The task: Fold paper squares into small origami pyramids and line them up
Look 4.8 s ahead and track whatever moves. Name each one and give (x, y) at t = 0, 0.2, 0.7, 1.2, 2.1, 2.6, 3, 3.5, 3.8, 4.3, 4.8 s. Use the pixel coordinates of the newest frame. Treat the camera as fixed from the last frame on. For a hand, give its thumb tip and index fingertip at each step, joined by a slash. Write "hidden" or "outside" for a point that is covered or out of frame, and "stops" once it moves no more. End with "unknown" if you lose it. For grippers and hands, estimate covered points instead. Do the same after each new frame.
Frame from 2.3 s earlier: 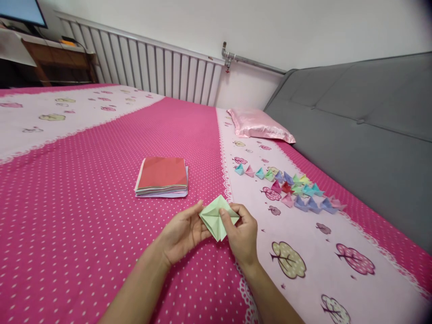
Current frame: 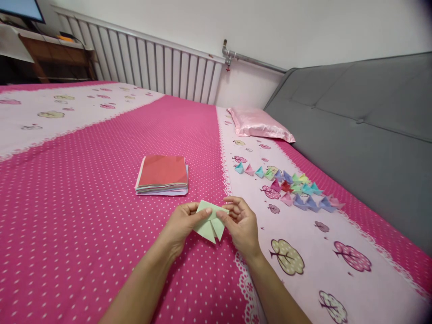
light green origami paper: (211, 221) (213, 216) (219, 212) (212, 219) (213, 210) (208, 216) (207, 212) (207, 212) (206, 212) (207, 213) (210, 215)
left hand: (215, 209)/(215, 209) (212, 207)/(214, 208) (214, 210)/(214, 210) (213, 207)/(213, 210) (197, 192)/(219, 209) (204, 204)/(210, 202) (203, 203)/(208, 200) (203, 203)/(208, 200) (203, 203)/(208, 201) (202, 203)/(208, 200) (204, 205)/(211, 202)
right hand: (219, 212)/(224, 200) (212, 219)/(213, 208) (221, 212)/(220, 206) (211, 221)/(213, 212) (228, 214)/(221, 209) (223, 217)/(212, 215) (220, 231)/(209, 209) (217, 229)/(211, 208) (217, 228)/(211, 208) (218, 227)/(211, 208) (217, 220)/(211, 210)

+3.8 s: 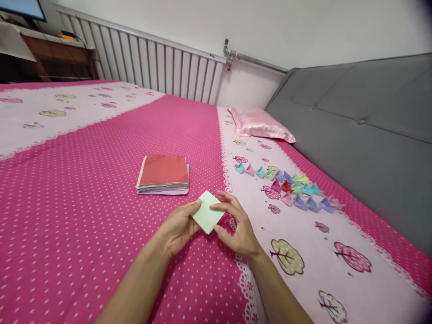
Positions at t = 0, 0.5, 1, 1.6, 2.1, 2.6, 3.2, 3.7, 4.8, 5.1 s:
light green origami paper: (207, 212) (208, 212) (211, 214) (215, 217) (215, 217) (213, 214) (213, 211) (212, 210) (206, 216) (203, 216)
left hand: (204, 202)/(208, 200) (203, 203)/(209, 199) (205, 204)/(212, 201) (208, 206)/(216, 206) (218, 212)/(223, 214) (211, 206)/(218, 208) (209, 202)/(216, 207) (206, 198)/(212, 206) (211, 206)/(212, 208) (211, 206)/(211, 211)
right hand: (218, 227)/(212, 207) (219, 227)/(212, 207) (218, 219)/(212, 210) (219, 212)/(218, 213) (219, 213)/(221, 215) (221, 210)/(228, 206) (225, 206)/(232, 204) (228, 205)/(230, 203) (223, 215)/(214, 208) (218, 217)/(213, 211)

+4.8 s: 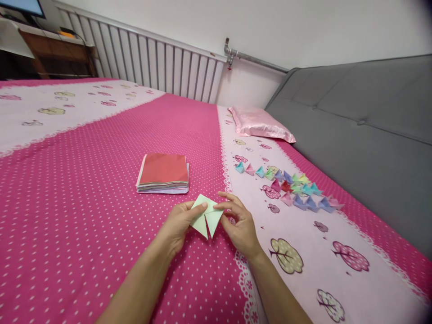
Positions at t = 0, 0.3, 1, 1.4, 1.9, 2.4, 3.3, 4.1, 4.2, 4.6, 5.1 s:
light green origami paper: (206, 215) (203, 215) (211, 218) (207, 221) (205, 222) (204, 224) (216, 212) (220, 221) (219, 221) (221, 216) (219, 213)
left hand: (211, 205)/(213, 207) (211, 205)/(211, 210) (215, 207)/(221, 215) (219, 212)/(215, 219) (212, 204)/(213, 214) (206, 206)/(207, 211) (214, 207)/(211, 206) (207, 210)/(211, 210) (208, 207)/(210, 211) (218, 211)/(214, 202) (215, 210)/(214, 200)
right hand: (223, 214)/(214, 207) (218, 216)/(213, 210) (219, 209)/(225, 204) (217, 213)/(222, 208) (225, 205)/(223, 203) (215, 217)/(209, 211) (218, 214)/(217, 210) (219, 215)/(217, 217) (216, 217)/(218, 217) (217, 216)/(222, 211) (223, 209)/(224, 206)

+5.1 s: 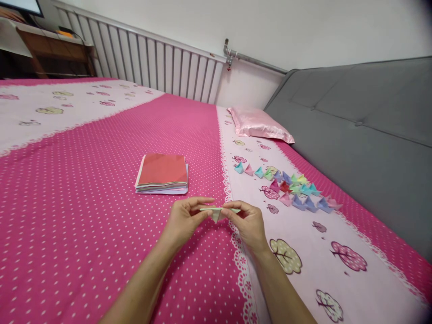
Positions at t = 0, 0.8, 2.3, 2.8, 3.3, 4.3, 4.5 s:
light green origami paper: (218, 213) (216, 211) (212, 207) (212, 209) (219, 216) stops
left hand: (215, 210)/(214, 201) (221, 216)/(215, 228) (207, 201)/(206, 215) (208, 201)/(207, 214) (215, 207)/(214, 220) (220, 219)/(224, 198) (219, 215)/(226, 198)

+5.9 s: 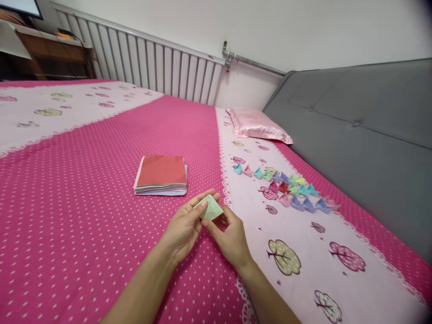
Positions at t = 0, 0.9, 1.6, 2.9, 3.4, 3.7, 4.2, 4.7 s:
light green origami paper: (211, 209) (210, 211) (209, 212) (204, 217) (211, 215) (213, 215) (214, 214) (218, 214)
left hand: (209, 201)/(213, 190) (210, 205)/(214, 209) (211, 205)/(211, 209) (206, 206)/(205, 217) (210, 208)/(215, 214) (210, 215)/(215, 210) (209, 218)/(218, 207) (221, 218)/(227, 206)
right hand: (204, 220)/(209, 216) (208, 220)/(205, 220) (205, 221)/(204, 222) (207, 234)/(200, 216) (212, 219)/(208, 213) (211, 220)/(210, 214) (211, 220)/(210, 215) (217, 215)/(213, 214)

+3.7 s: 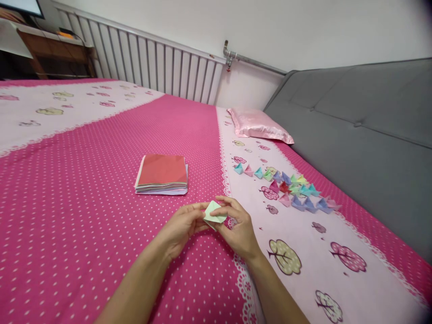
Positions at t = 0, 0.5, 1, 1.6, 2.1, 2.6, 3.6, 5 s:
left hand: (211, 215)/(215, 209) (210, 217)/(218, 207) (222, 218)/(228, 205) (220, 212)/(229, 202) (213, 205)/(221, 196) (222, 214)/(224, 206) (212, 205)/(221, 209) (224, 212)/(225, 205)
right hand: (212, 219)/(210, 213) (212, 220)/(210, 214) (217, 214)/(214, 213) (219, 213)/(215, 207) (226, 208)/(226, 207) (223, 210)/(223, 212) (221, 211)/(221, 210) (223, 210)/(225, 213)

